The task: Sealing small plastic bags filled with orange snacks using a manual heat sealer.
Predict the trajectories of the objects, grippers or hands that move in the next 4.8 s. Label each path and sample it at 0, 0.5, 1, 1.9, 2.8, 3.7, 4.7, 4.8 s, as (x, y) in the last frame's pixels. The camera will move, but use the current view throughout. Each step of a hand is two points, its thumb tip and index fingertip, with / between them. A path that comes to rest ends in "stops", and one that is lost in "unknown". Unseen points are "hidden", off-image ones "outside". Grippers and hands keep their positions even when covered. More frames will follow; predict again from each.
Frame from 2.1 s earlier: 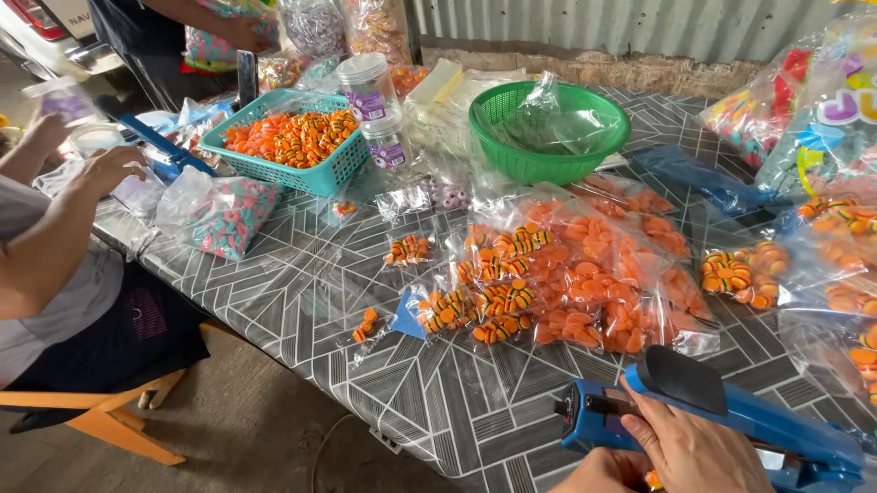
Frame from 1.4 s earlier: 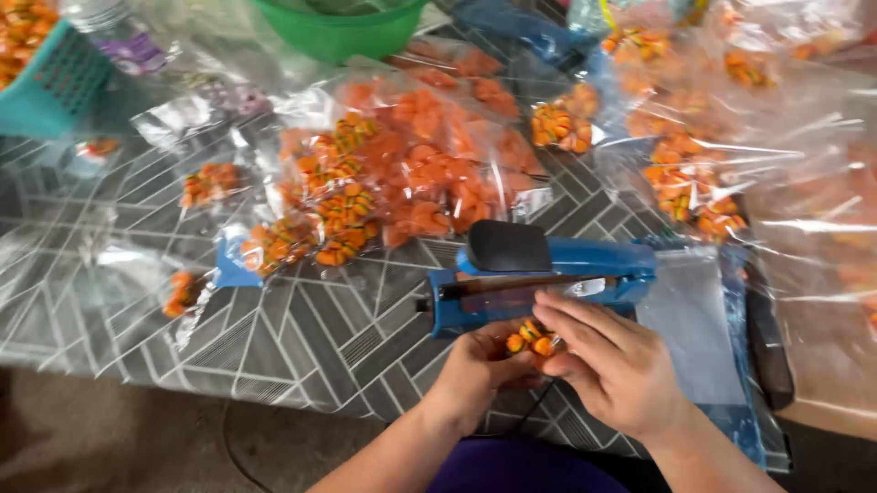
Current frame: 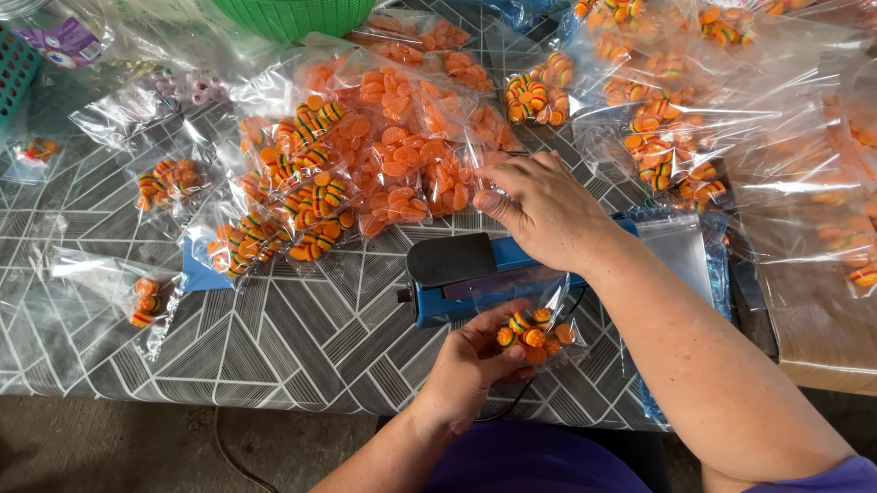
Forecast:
blue heat sealer with black handle pad: (500, 274) (498, 274) (498, 276) (500, 273) (501, 275) (512, 269) (522, 259) (522, 259)
small clear bag of striped orange candies: (534, 331) (529, 332) (532, 330) (530, 330) (531, 330) (534, 326) (517, 330) (512, 331)
right hand: (478, 200)/(479, 171) (474, 203)/(477, 175) (474, 205)/(475, 178) (470, 205)/(476, 186) (472, 204)/(477, 189) (505, 178)/(498, 174) (547, 314)/(523, 262) (534, 316)/(511, 266)

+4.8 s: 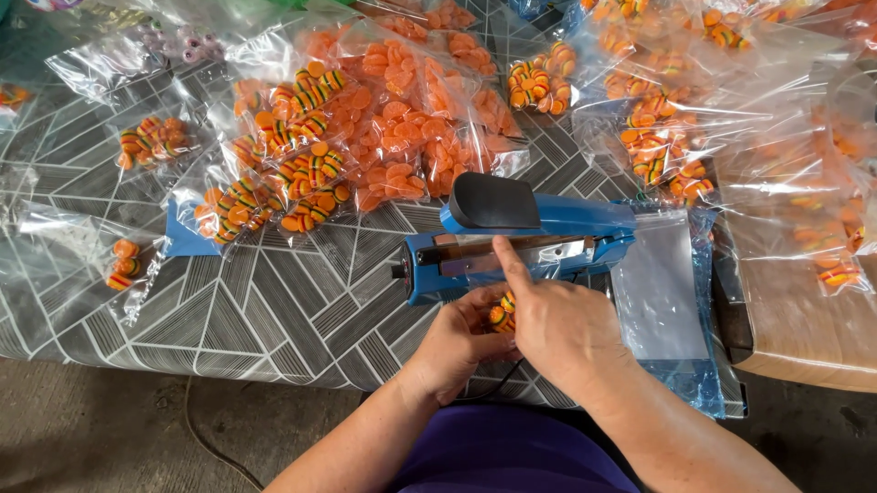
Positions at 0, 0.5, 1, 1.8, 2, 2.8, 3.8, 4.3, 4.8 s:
small clear bag of striped orange candies: (504, 308) (492, 313) (522, 312) (524, 316) (525, 316) (527, 318) (539, 311) (546, 310) (535, 316)
left hand: (524, 338)/(521, 293) (521, 340)/(519, 303) (522, 339)/(522, 290) (489, 329)/(482, 307) (440, 237)/(436, 199) (483, 231)/(480, 195) (498, 234)/(476, 171) (508, 235)/(478, 171) (503, 244)/(488, 189)
right hand: (528, 293)/(507, 244) (508, 291)/(481, 241) (573, 298)/(549, 235) (555, 306)/(534, 291) (554, 300)/(534, 289) (556, 299)/(536, 295) (552, 274)/(527, 266) (550, 266)/(533, 269) (542, 266)/(515, 242)

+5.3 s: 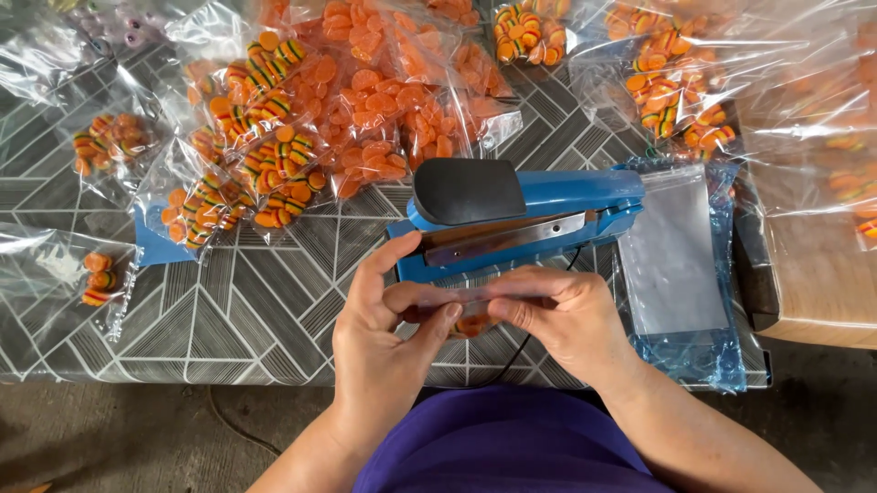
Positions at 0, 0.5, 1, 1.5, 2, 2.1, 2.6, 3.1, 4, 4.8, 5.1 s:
blue heat sealer with black handle pad: (518, 219) (518, 219) (518, 219) (518, 219) (518, 219) (518, 219) (518, 219) (518, 219) (518, 219) (490, 235) (489, 237)
small clear bag of striped orange candies: (473, 310) (355, 323) (304, 73) (332, 90) stops
small clear bag of striped orange candies: (526, 32) (526, 32) (526, 32) (624, 6) (552, 356) (532, 353) (492, 318) (499, 311) (509, 290) stops
left hand: (454, 308)/(415, 241) (290, 272)/(192, 287) (359, 71)/(328, 32) (338, 183)/(331, 160) (548, 463)/(569, 316) (537, 382)/(553, 332) (488, 268)/(518, 290) (512, 346)/(525, 286) (514, 313)/(524, 264) stops
right hand: (490, 310)/(482, 291) (581, 315)/(572, 307) (578, 41)/(596, 0) outside (583, 331)/(582, 317) (538, 319)/(534, 305) (515, 331)/(492, 303) (493, 292)/(448, 234) (632, 208)/(563, 183) (490, 132)/(480, 122) (479, 137)/(478, 133)

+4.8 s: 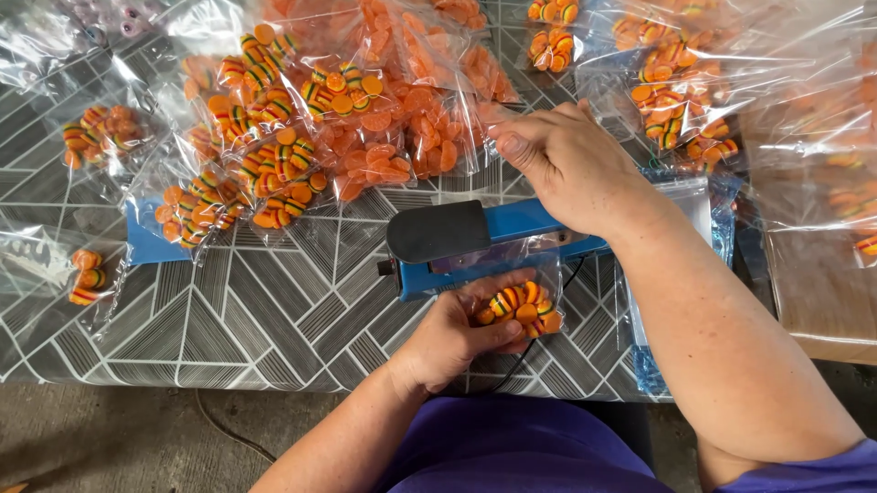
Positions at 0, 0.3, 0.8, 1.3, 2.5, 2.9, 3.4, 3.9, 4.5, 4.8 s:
blue heat sealer with black handle pad: (500, 244) (499, 246) (498, 249) (497, 247) (498, 249) (505, 238) (518, 228) stops
small clear bag of striped orange candies: (517, 303) (518, 304) (518, 305) (517, 303) (520, 300) (518, 307) (513, 308) (494, 308) (491, 309) (515, 306)
left hand: (520, 327)/(531, 274) (522, 328)/(532, 274) (524, 326)/(531, 274) (525, 325)/(532, 272) (528, 324)/(533, 269) (528, 346)/(535, 275) (514, 347)/(533, 281) (515, 357)/(528, 285) (511, 359)/(527, 293) (517, 358)/(533, 280)
right hand: (506, 140)/(493, 129) (495, 145)/(490, 140) (485, 144)/(493, 154) (490, 140)/(497, 154) (497, 145)/(500, 160) (513, 129)/(511, 146) (558, 300)/(535, 272) (527, 326)/(512, 226) (514, 303)/(495, 230) (586, 281)/(579, 217)

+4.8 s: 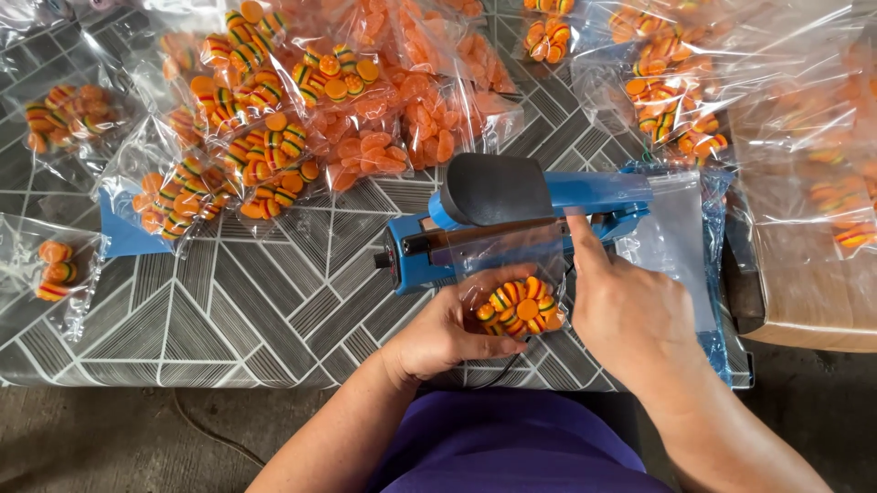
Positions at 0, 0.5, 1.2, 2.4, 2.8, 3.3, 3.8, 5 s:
blue heat sealer with black handle pad: (517, 219) (517, 219) (523, 214) (526, 211) (526, 211) (525, 210) (532, 209) (533, 218)
small clear bag of striped orange candies: (515, 299) (520, 301) (523, 304) (535, 297) (534, 296) (527, 299) (525, 293) (493, 297)
left hand: (518, 351)/(533, 272) (517, 332)/(518, 309) (486, 207)/(478, 175) (498, 218)/(464, 123) (512, 208)/(479, 133) (512, 209)/(466, 135) (513, 205)/(461, 137) (471, 293)/(425, 244)
right hand: (585, 273)/(577, 208) (557, 302)/(542, 289) (559, 289)/(532, 270) (552, 258)/(518, 235) (550, 246)/(513, 235) (545, 251)/(531, 254) (541, 251)/(514, 235) (539, 298)/(553, 283)

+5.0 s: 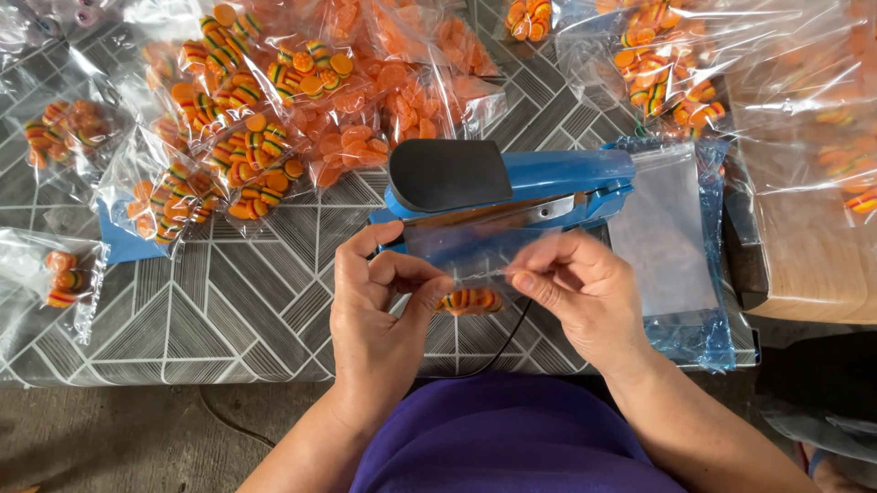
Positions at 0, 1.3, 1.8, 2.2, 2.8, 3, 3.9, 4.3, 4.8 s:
blue heat sealer with black handle pad: (504, 199) (504, 199) (504, 199) (504, 199) (504, 199) (504, 199) (478, 216) (482, 219) (489, 219)
small clear bag of striped orange candies: (470, 283) (484, 301) (493, 314) (512, 328) (507, 280) stops
left hand: (447, 281)/(396, 234) (485, 301)/(475, 296) (461, 325)/(466, 317) (522, 364)/(531, 317) (517, 293)/(516, 259) stops
right hand: (518, 282)/(531, 267) (499, 296)/(501, 291) (534, 298)/(525, 302) (531, 277)/(528, 276) (673, 151)/(674, 161) (572, 85)/(522, 53) (406, 151)/(407, 110) (398, 150)/(409, 113) (399, 152)/(431, 182)

